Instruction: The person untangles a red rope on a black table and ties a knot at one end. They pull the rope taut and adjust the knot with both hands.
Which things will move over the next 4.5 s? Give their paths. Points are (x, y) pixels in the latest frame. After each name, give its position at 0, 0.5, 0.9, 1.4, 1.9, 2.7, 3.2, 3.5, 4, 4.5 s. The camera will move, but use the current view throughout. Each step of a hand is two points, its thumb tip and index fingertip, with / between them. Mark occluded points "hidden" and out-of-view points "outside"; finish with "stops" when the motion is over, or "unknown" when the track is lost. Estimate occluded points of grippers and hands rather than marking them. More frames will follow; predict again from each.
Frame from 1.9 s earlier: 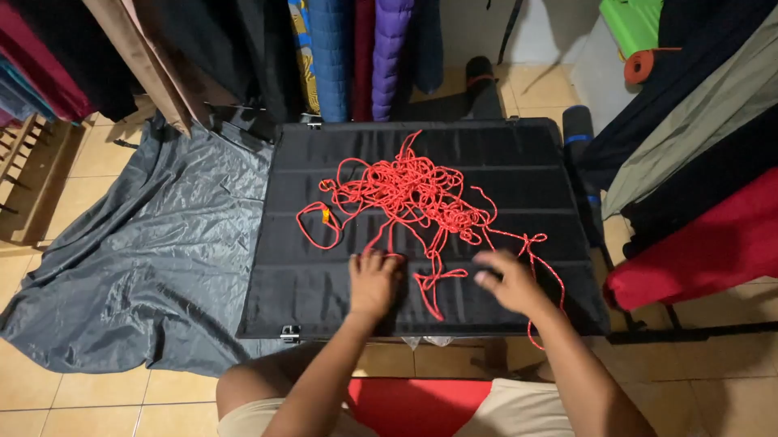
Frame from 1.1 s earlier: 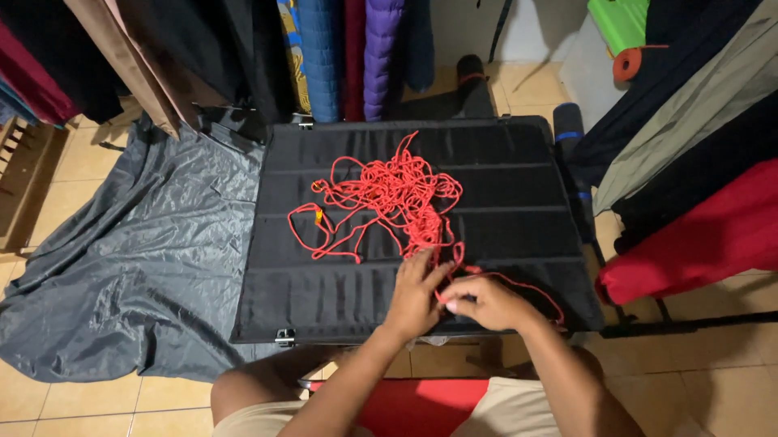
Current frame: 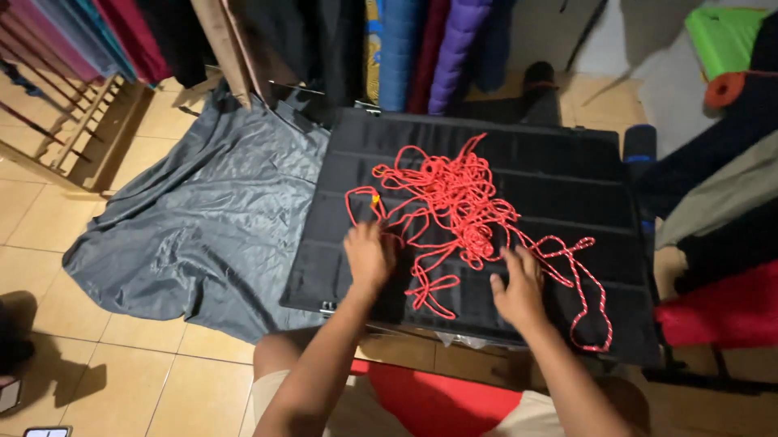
red rope with yellow tensioner: (374, 209) (425, 245) (396, 275) (453, 239) (468, 229) (479, 250) (463, 242) (453, 227) (446, 224) (403, 229)
left hand: (390, 239)/(382, 228) (422, 237)/(425, 235) (323, 235)/(330, 234) (403, 236)/(386, 221) (400, 217)/(408, 217) (488, 258)/(488, 235) (410, 236)/(411, 237) (339, 228)/(340, 229) (275, 245)/(274, 246) (465, 243)/(479, 215)
right hand: (494, 277)/(502, 249) (439, 285)/(445, 254) (460, 287)/(458, 282) (494, 235)/(489, 229) (523, 232)/(519, 226) (484, 248)/(476, 243) (516, 253)/(508, 244) (568, 237)/(569, 227) (627, 251)/(636, 245) (497, 273)/(498, 231)

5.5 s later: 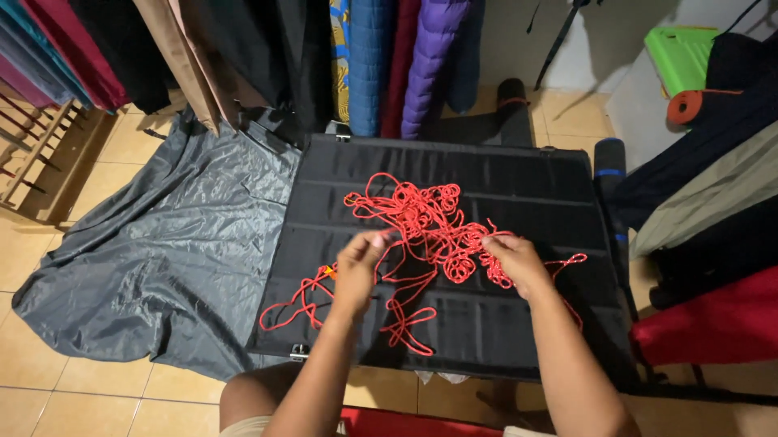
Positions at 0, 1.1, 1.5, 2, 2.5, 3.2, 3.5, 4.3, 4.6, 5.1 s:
red rope with yellow tensioner: (419, 238) (409, 238) (461, 264) (416, 245) (404, 286) (408, 331) (372, 374) (400, 366) (386, 358) (415, 361)
tangled bunch of red ropes: (423, 218) (425, 227) (425, 227) (425, 227) (425, 227) (425, 227) (429, 221) (423, 236) stops
left hand: (384, 234)/(391, 235) (242, 259)/(250, 262) (410, 262)/(377, 225) (325, 240)/(335, 241) (288, 251)/(256, 243) (325, 311)/(343, 319) (338, 352)/(347, 358) (411, 372)/(410, 383) (324, 358)/(331, 356) (239, 361)/(244, 355)
right hand: (480, 236)/(485, 234) (589, 225)/(589, 217) (504, 254)/(500, 234) (520, 267)/(511, 255) (527, 275)/(518, 266) (562, 348)/(557, 321) (548, 315)/(552, 307) (431, 374)/(423, 370) (483, 370)/(477, 375) (605, 370)/(598, 372)

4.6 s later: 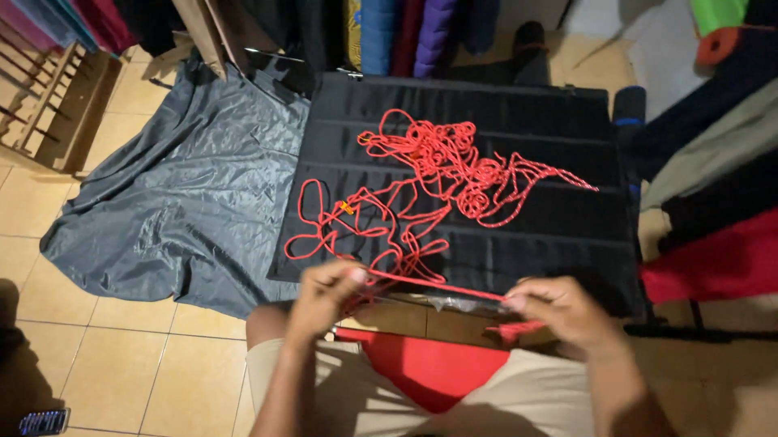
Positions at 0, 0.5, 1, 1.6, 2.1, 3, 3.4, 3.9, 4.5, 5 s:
red rope with yellow tensioner: (419, 282) (446, 286) (476, 339) (444, 313) (450, 307) (446, 331) (453, 313) (438, 332) (453, 351) (446, 341)
left hand: (365, 275)/(370, 275) (288, 272)/(292, 269) (501, 360)/(501, 303) (350, 290)/(348, 290) (314, 292)/(312, 295) (396, 320)/(393, 319) (329, 298)/(329, 298) (431, 337)/(428, 335) (432, 350)/(430, 347) (357, 340)/(371, 320)
right hand: (509, 300)/(502, 305) (626, 308)/(618, 311) (486, 334)/(477, 333) (556, 344)/(554, 354) (624, 321)/(619, 325) (527, 354)/(517, 363) (601, 343)/(582, 336) (609, 330)/(613, 311) (494, 368)/(488, 367) (555, 360)/(547, 365)

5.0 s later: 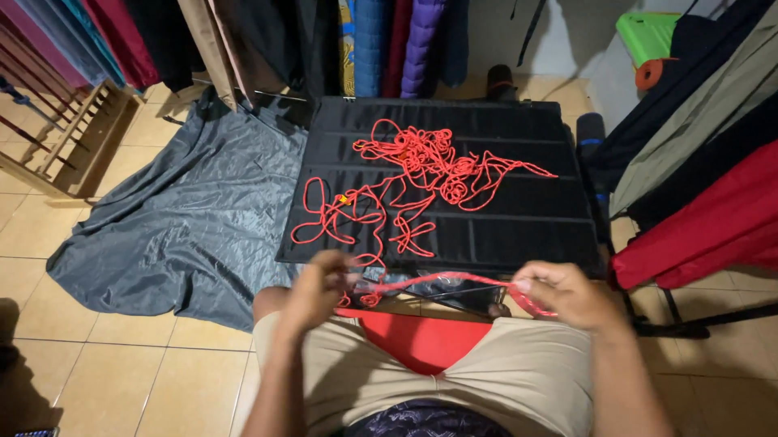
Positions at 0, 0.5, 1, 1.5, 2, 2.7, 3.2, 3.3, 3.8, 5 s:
red rope with yellow tensioner: (425, 278) (452, 280) (477, 280) (459, 289) (493, 277) (445, 273) (492, 253) (493, 264) (446, 269) (460, 237)
left hand: (346, 289)/(357, 270) (417, 270)/(416, 274) (427, 280)/(421, 287) (434, 287)/(429, 295) (379, 267)/(369, 273) (426, 270)/(422, 272) (383, 255)/(375, 263) (384, 253)/(377, 262) (431, 282)/(427, 285) (312, 211)/(313, 212)
right hand: (518, 279)/(513, 285) (502, 292)/(502, 303) (578, 267)/(573, 264) (503, 288)/(499, 297) (678, 292)/(685, 306) (474, 275)/(469, 274) (719, 252)/(719, 263) (690, 277)/(694, 282) (465, 262)/(463, 261) (698, 277)/(696, 287)

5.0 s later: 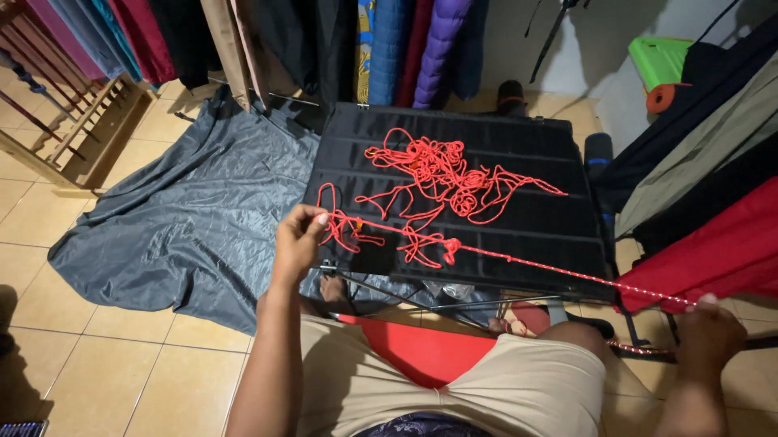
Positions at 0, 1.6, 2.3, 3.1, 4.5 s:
red rope with yellow tensioner: (468, 249) (475, 311) (387, 248) (468, 314) (418, 270)
left hand: (324, 215)/(324, 216) (388, 309)/(387, 305) (378, 238)/(383, 243) (460, 345)/(466, 337) (299, 230)/(297, 221)
right hand: (704, 303)/(701, 313) (699, 291)/(705, 302) (495, 296)/(487, 289) (458, 288)/(457, 279) (522, 288)/(516, 301)

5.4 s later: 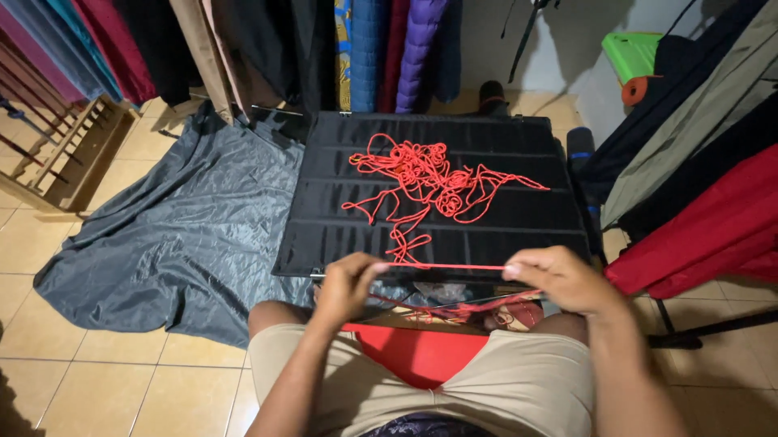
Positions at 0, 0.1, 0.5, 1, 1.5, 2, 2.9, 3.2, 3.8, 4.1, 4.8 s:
red rope with yellow tensioner: (444, 266) (442, 261) (444, 263) (455, 265) (445, 253) (471, 278) (456, 292) (467, 288) (433, 283) (486, 309) (461, 256)
left hand: (386, 266)/(386, 270) (357, 263)/(358, 266) (353, 269)/(347, 260) (402, 263)/(406, 266) (337, 254)/(337, 256) (462, 266)/(466, 261) (379, 274)/(379, 261) (468, 268)/(472, 260) (350, 278)/(346, 274) (479, 286)/(480, 261) (391, 248)/(389, 261)
right hand: (510, 266)/(501, 278) (532, 262)/(523, 272) (547, 249)/(536, 255) (503, 270)/(495, 277) (566, 250)/(548, 260) (472, 258)/(468, 270) (520, 263)/(512, 271) (470, 263)/(467, 274) (510, 274)/(511, 289) (471, 296)/(464, 301) (570, 270)/(563, 275)

